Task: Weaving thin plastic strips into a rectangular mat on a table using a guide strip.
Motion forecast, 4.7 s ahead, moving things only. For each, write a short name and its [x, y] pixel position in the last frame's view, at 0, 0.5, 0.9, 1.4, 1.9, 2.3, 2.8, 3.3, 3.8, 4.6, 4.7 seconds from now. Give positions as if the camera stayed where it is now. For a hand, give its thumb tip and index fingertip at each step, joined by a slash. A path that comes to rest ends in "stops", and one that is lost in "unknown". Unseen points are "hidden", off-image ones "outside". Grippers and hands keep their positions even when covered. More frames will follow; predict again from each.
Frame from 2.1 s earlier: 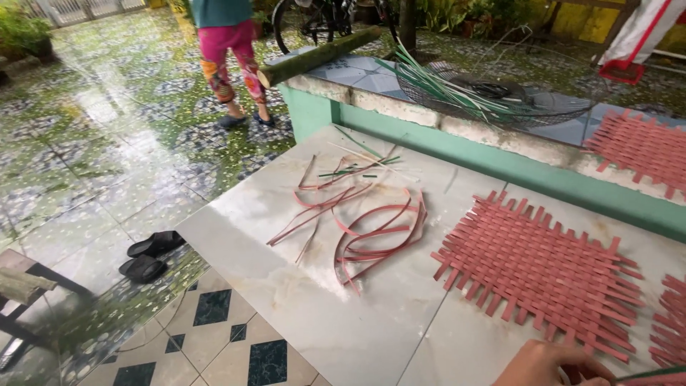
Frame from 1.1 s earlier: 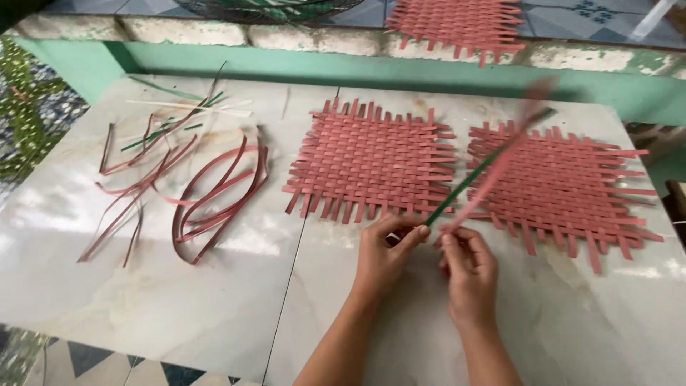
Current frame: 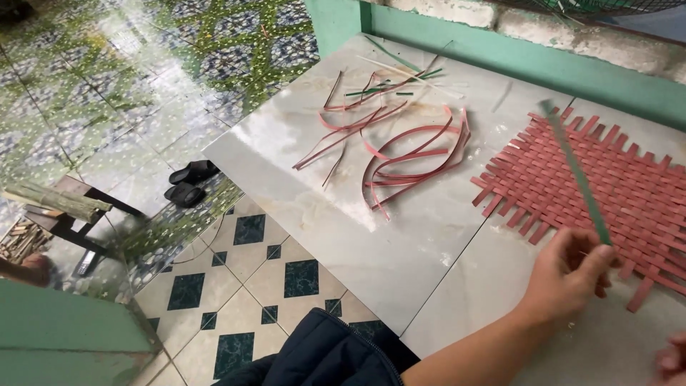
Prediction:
green plastic strip: [577, 174] [565, 172] [556, 171] [573, 170] [642, 201] [556, 170] outside [555, 171] [638, 194] outside [670, 217]
left hand: [611, 252]/[605, 249] [645, 296]/[651, 290] [598, 243]/[592, 247] [606, 244]/[604, 252] [625, 258]/[630, 262] [598, 239]/[597, 247] [640, 273]/[646, 267] [602, 246]/[606, 254] [627, 261]/[636, 260] [660, 304]/[678, 300] [639, 274]/[649, 275]
right hand: [681, 325]/[656, 337] outside outside outside outside outside/[673, 318] outside outside/[671, 308] outside outside outside

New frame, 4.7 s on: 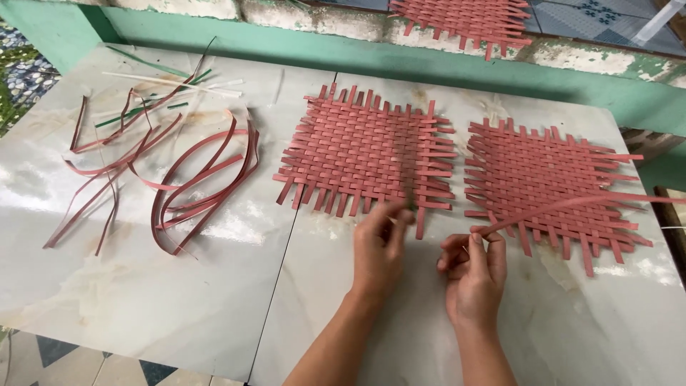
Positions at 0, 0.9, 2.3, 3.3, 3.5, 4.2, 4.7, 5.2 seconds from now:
green plastic strip: [408, 163] [436, 179] [469, 181] [343, 142] [509, 170] [426, 168] [354, 140] [332, 135]
pink plastic strip: [584, 200] [573, 191] [505, 182] hidden hidden [576, 192] [487, 189] [410, 187]
left hand: [408, 216]/[414, 214] [416, 224]/[422, 222] [418, 231]/[426, 231] [385, 202]/[393, 205] [431, 235]/[434, 229] [413, 221]/[419, 222] [382, 202]/[390, 197] [377, 199]/[385, 195]
right hand: [474, 236]/[469, 236] [479, 235]/[471, 236] [481, 235]/[475, 236] [451, 235]/[437, 235] [497, 234]/[487, 235] [491, 236]/[480, 236] [443, 237]/[432, 240] [436, 237]/[423, 240]

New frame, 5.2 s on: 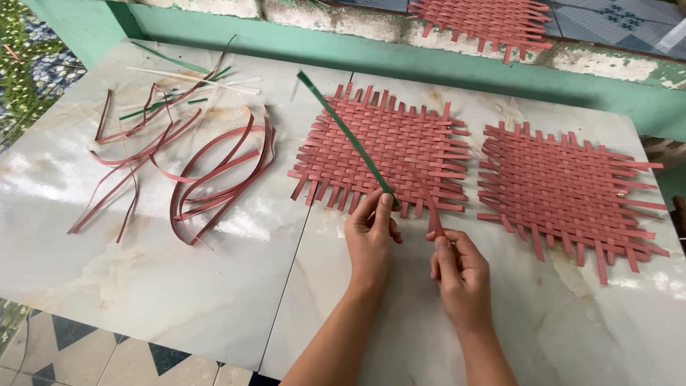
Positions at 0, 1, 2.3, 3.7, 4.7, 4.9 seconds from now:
green plastic strip: [348, 134] [465, 171] [361, 134] [542, 200] [440, 178] [359, 132]
pink plastic strip: [424, 188] [538, 214] [411, 195] hidden [558, 190] [395, 205]
left hand: [391, 198]/[399, 195] [428, 227]/[437, 220] [394, 198]/[403, 193] [446, 239]/[458, 236] [423, 221]/[431, 222] [395, 201]/[402, 194]
right hand: [448, 238]/[435, 241] [502, 239]/[489, 240] [435, 242]/[423, 247] [506, 240]/[493, 240] [487, 238]/[477, 240] [431, 245]/[418, 247]

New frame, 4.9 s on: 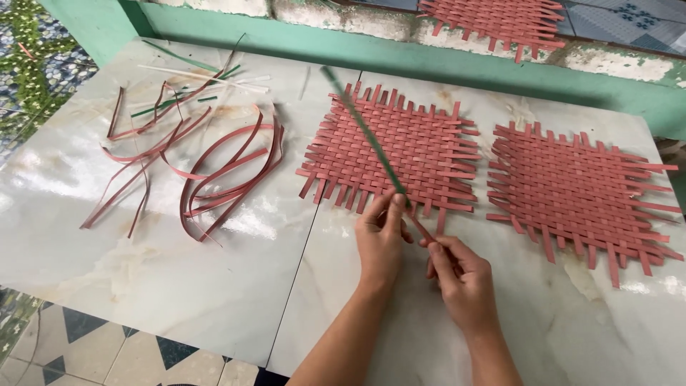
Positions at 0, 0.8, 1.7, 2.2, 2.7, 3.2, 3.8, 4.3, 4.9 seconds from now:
green plastic strip: [367, 131] [514, 181] [468, 177] [423, 138] [415, 143] [409, 147] [415, 137] [437, 155] [446, 158]
pink plastic strip: [402, 204] [567, 198] [536, 199] [429, 162] [479, 170] [562, 147] [506, 126] [474, 187] [604, 183]
left hand: [402, 200]/[409, 193] [450, 234]/[455, 233] [441, 223]/[444, 232] [425, 210]/[432, 205] [423, 210]/[429, 206] [415, 215]/[428, 212] [421, 206]/[427, 201] [430, 215]/[437, 213] [436, 218]/[440, 211]
right hand: [438, 244]/[425, 246] [504, 238]/[493, 240] [495, 236]/[482, 238] [464, 237]/[449, 239] [475, 236]/[460, 239] [501, 237]/[488, 238] [477, 235]/[459, 239] [477, 237]/[462, 238] [507, 243]/[498, 241]

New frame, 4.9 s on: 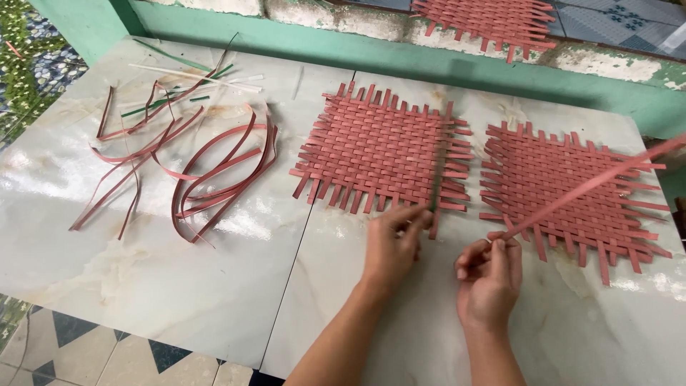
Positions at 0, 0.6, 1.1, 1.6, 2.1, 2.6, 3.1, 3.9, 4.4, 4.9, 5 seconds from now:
green plastic strip: [441, 159] [514, 172] [425, 143] [410, 149] [435, 168] [360, 143] [339, 160] [321, 170] [421, 161] [380, 145] [381, 147]
pink plastic strip: [595, 182] [560, 211] [581, 192] [507, 213] [473, 179] [586, 209] [562, 229] [594, 210] [490, 154] [512, 217] [493, 185]
left hand: [431, 218]/[435, 211] [442, 235]/[448, 231] [422, 211]/[429, 211] [413, 208]/[417, 208] [426, 221]/[430, 224] [400, 203]/[405, 205] [385, 199]/[392, 203] [373, 199]/[381, 210] [416, 213]/[423, 214] [412, 207]/[416, 216] [416, 207]/[420, 215]
right hand: [501, 243]/[492, 241] [504, 242]/[493, 242] [503, 242]/[492, 241] [492, 239]/[481, 239] [463, 238]/[451, 246] [500, 240]/[490, 241] [514, 244]/[506, 243] [518, 242]/[506, 244] [479, 237]/[471, 241] [499, 238]/[487, 242] [471, 237]/[459, 245]

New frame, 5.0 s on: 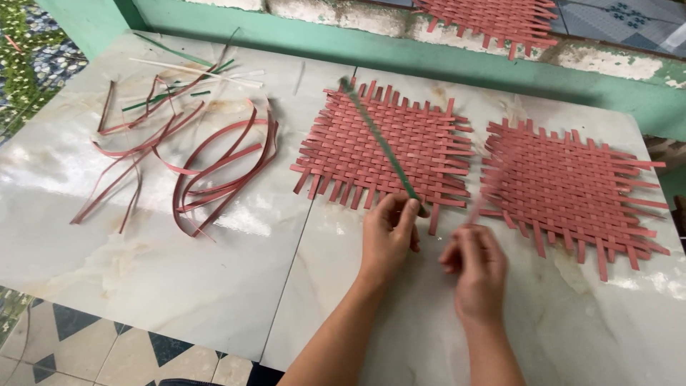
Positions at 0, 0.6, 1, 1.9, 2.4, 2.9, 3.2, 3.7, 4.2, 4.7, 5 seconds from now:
green plastic strip: [382, 142] [414, 146] [435, 153] [464, 173] [321, 155] [461, 187] [330, 150] [539, 199] [355, 159] [518, 177] [373, 150]
pink plastic strip: [493, 180] [559, 170] [563, 198] [587, 215] [476, 153] [591, 176] [427, 200] [575, 189] [389, 153] [582, 168] [396, 158]
left hand: [416, 202]/[420, 210] [435, 216]/[438, 219] [441, 224]/[440, 230] [440, 222]/[446, 215] [378, 198]/[384, 207] [436, 223]/[441, 216] [381, 193]/[387, 202] [451, 244]/[463, 236] [408, 199]/[408, 212] [453, 252]/[449, 251] [408, 203]/[407, 217]
right hand: [470, 232]/[458, 240] [477, 228]/[465, 222] [480, 231]/[466, 235] [510, 239]/[498, 241] [467, 240]/[453, 251] [504, 237]/[491, 241] [436, 239]/[427, 256] [506, 236]/[493, 238] [435, 236]/[425, 251] [495, 233]/[481, 242] [432, 239]/[428, 258]

